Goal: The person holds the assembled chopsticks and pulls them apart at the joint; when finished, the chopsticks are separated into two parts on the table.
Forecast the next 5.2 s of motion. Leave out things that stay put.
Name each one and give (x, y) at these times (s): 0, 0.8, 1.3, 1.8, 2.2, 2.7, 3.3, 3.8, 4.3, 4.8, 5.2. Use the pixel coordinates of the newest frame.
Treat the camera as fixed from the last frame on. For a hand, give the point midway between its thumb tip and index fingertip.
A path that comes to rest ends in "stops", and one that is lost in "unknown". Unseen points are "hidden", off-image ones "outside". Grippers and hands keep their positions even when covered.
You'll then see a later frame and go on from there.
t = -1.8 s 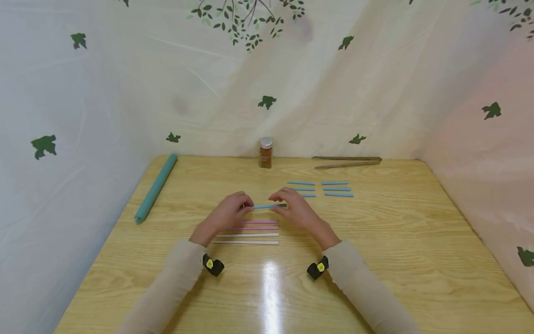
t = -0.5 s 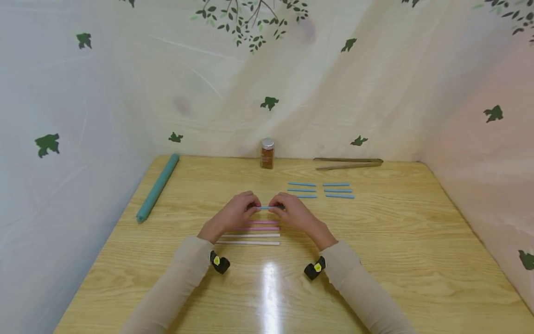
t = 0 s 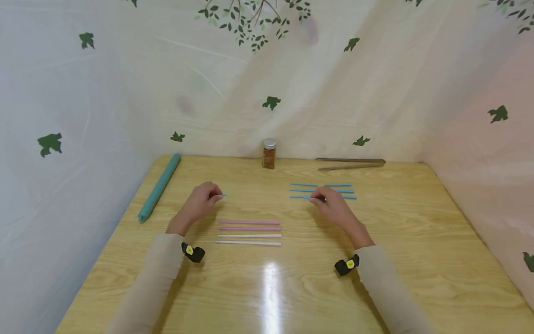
blue chopstick half: (214, 197) (257, 193) (285, 199) (301, 206) (303, 205) stops
blue chopstick half: (315, 199) (343, 200) (353, 202) (349, 205) (348, 204) (345, 203) stops
left hand: (225, 197) (264, 193) (291, 198) (307, 205) (307, 204) (310, 203) (311, 203) (311, 203) (300, 199) (259, 200) (236, 208)
right hand: (309, 199) (335, 199) (347, 201) (344, 203) (343, 203) (340, 202) (340, 202) (340, 202) (334, 198) (306, 201) (287, 206)

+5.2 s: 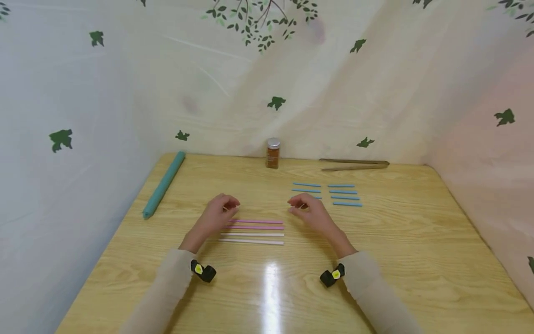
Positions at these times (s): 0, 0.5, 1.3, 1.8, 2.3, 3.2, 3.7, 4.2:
pink chopstick half: (239, 221) (240, 221) (240, 221) (247, 214) (252, 214) (254, 213) (254, 213) hidden
pink chopstick half: (268, 222) (270, 222) (270, 222) (276, 214) (280, 212) (281, 213) (281, 213) hidden
left hand: (240, 207) (238, 220) (239, 219) (248, 213) (260, 214) (265, 213) (264, 212) unknown
right hand: (290, 206) (279, 216) (277, 222) (281, 213) (277, 210) stops

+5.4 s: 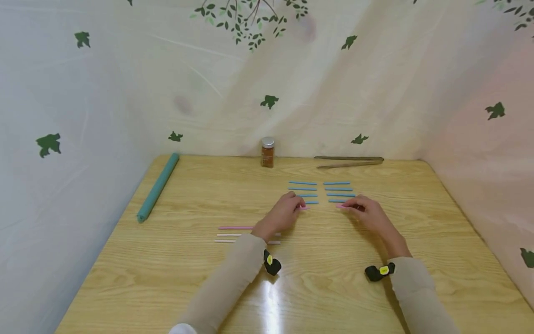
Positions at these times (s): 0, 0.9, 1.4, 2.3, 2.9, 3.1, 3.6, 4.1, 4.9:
pink chopstick half: (234, 227) (234, 227) (234, 227) (234, 227) (234, 227) (234, 227) (228, 233) (230, 225) (242, 218)
pink chopstick half: (263, 228) (263, 228) (263, 228) (263, 228) (263, 228) (263, 228) (264, 230) (266, 224) (274, 214)
left hand: (303, 207) (310, 210) (310, 209) (284, 205) (242, 213) (236, 222) (234, 229) (236, 222) (258, 216)
right hand: (344, 207) (339, 208) (340, 208) (318, 200) (287, 211) (281, 216) (275, 229) (277, 224) (270, 214)

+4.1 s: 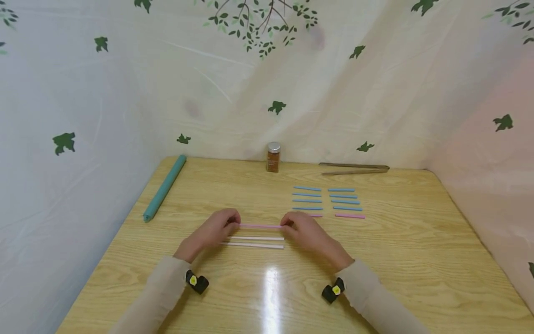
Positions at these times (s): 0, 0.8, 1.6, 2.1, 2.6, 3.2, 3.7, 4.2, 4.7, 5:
pink chopstick half: (241, 225) (253, 219) (258, 219) (234, 208) (250, 212) (289, 221) (308, 225) stops
pink chopstick half: (272, 227) (280, 218) (284, 219) (307, 215) (318, 213) (346, 219) (356, 222) stops
left hand: (241, 225) (263, 219) (268, 220) (243, 210) (260, 213) (294, 221) (316, 225) stops
right hand: (281, 228) (275, 217) (276, 221) (300, 217) (309, 213) (338, 217) (349, 223) stops

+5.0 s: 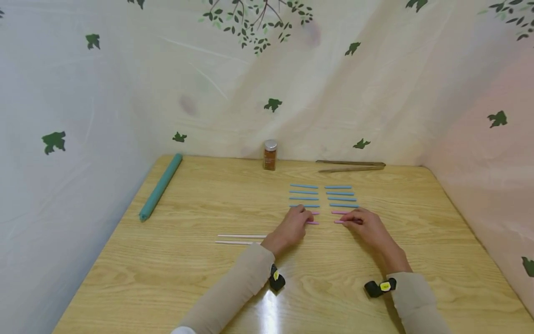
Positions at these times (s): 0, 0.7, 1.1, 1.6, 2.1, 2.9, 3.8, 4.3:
white chopstick half: (234, 236) (234, 236) (234, 236) (234, 236) (235, 239) (233, 237) (244, 223) (252, 222)
white chopstick half: (257, 237) (257, 237) (257, 237) (257, 237) (265, 239) (263, 238) (272, 224) (279, 224)
left hand: (309, 222) (309, 217) (287, 215) (252, 218) (239, 235) (238, 234) (259, 222) (264, 222)
right hand: (343, 222) (341, 219) (323, 212) (292, 217) (275, 231) (272, 236) (268, 223) (272, 223)

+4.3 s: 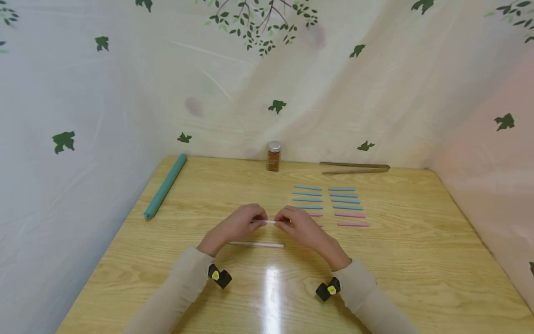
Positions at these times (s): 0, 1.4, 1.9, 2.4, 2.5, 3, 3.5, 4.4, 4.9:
white chopstick half: (257, 222) (256, 221) (258, 219) (211, 196) (217, 198) (247, 210) (289, 228) (307, 233) (308, 234)
white chopstick half: (284, 224) (285, 223) (288, 222) (341, 210) (341, 210) (355, 220) (357, 232) stops
left hand: (267, 222) (268, 221) (270, 220) (220, 198) (224, 200) (254, 210) (293, 229) (312, 231) (313, 232)
right hand: (275, 224) (281, 224) (284, 222) (337, 211) (337, 211) (351, 219) (352, 232) stops

